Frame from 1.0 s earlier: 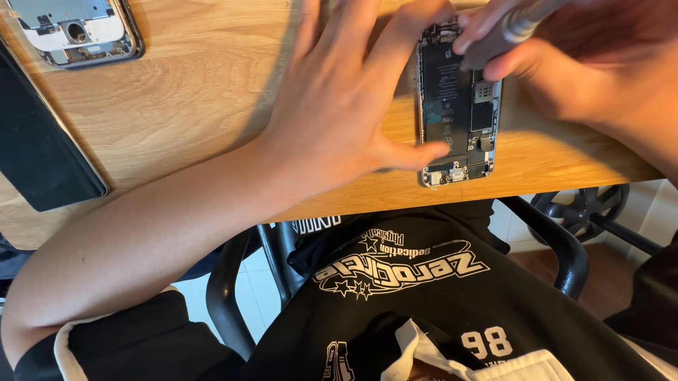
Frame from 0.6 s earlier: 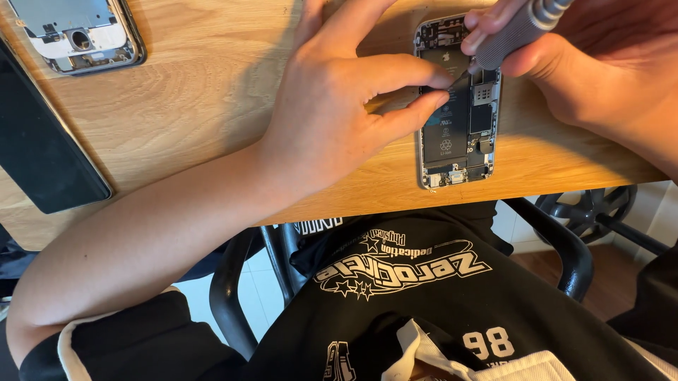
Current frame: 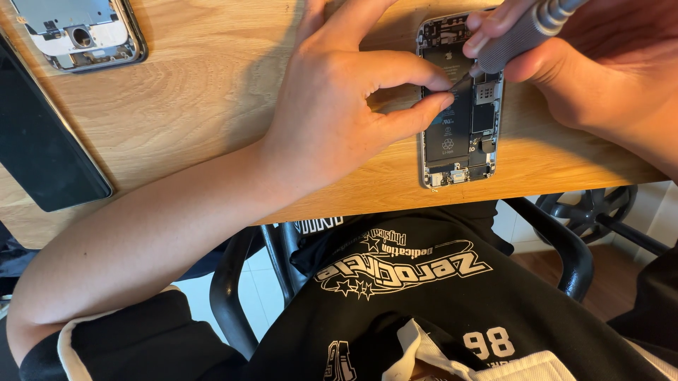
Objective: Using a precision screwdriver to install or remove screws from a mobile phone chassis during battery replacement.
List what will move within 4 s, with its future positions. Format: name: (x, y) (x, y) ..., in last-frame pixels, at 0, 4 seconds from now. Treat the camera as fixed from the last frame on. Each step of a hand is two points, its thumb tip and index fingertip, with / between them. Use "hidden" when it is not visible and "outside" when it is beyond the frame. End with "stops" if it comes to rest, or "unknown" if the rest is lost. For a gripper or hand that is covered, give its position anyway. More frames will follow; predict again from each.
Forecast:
gray precision screwdriver: (524, 34) (506, 45)
left hand: (444, 91)/(442, 84) (416, 79)/(395, 17)
right hand: (509, 55)/(506, 40) (472, 71)/(485, 71)

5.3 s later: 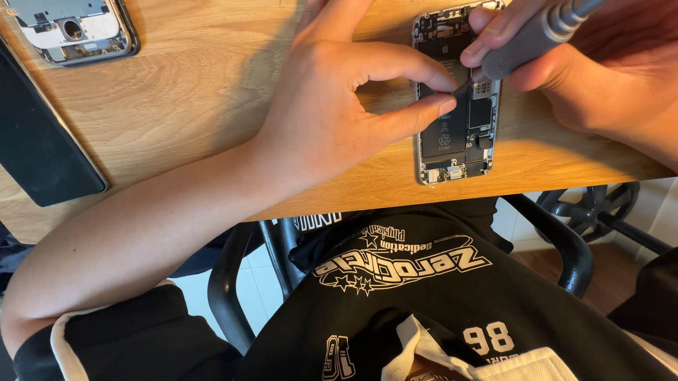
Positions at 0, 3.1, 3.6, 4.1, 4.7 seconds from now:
gray precision screwdriver: (535, 38) hidden hidden (517, 20) (516, 26)
left hand: (449, 96)/(447, 84) (439, 141)/outside (436, 136)/(424, 8) (441, 81)/(444, 65) (440, 81)/(439, 74)

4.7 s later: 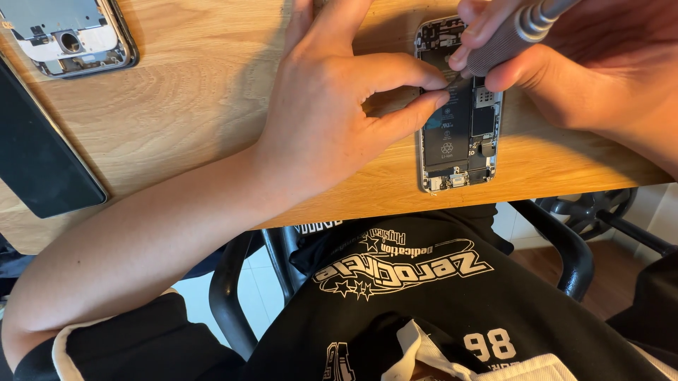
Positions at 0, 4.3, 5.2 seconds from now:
gray precision screwdriver: (516, 33) hidden (592, 35)
left hand: (441, 89)/(440, 82) (457, 106)/(461, 87) (458, 95)/(464, 85)

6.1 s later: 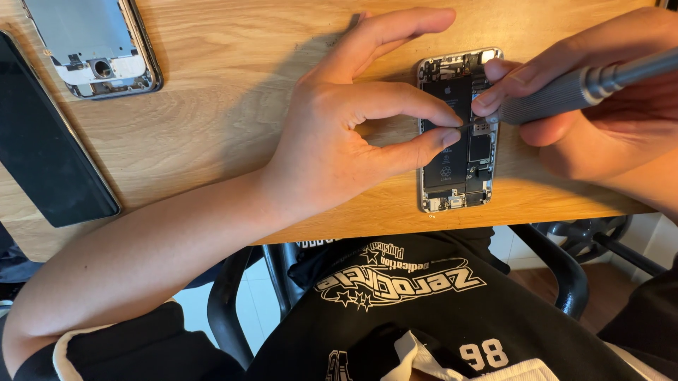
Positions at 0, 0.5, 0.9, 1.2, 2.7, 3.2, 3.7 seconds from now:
gray precision screwdriver: (570, 91) (563, 41) (485, 22) (480, 23) (481, 63) (476, 50) (471, 34)
left hand: (455, 128)/(456, 123) (443, 177)/(415, 51) (440, 173)/(415, 46) (438, 174)/(416, 50) (439, 173)/(415, 49) (437, 175)/(415, 47) (438, 175)/(417, 43)
right hand: (521, 116)/(502, 96) (537, 63)/(504, 49) (462, 24)/(471, 50) (462, 19)/(467, 49) (542, 71)/(534, 63) unknown

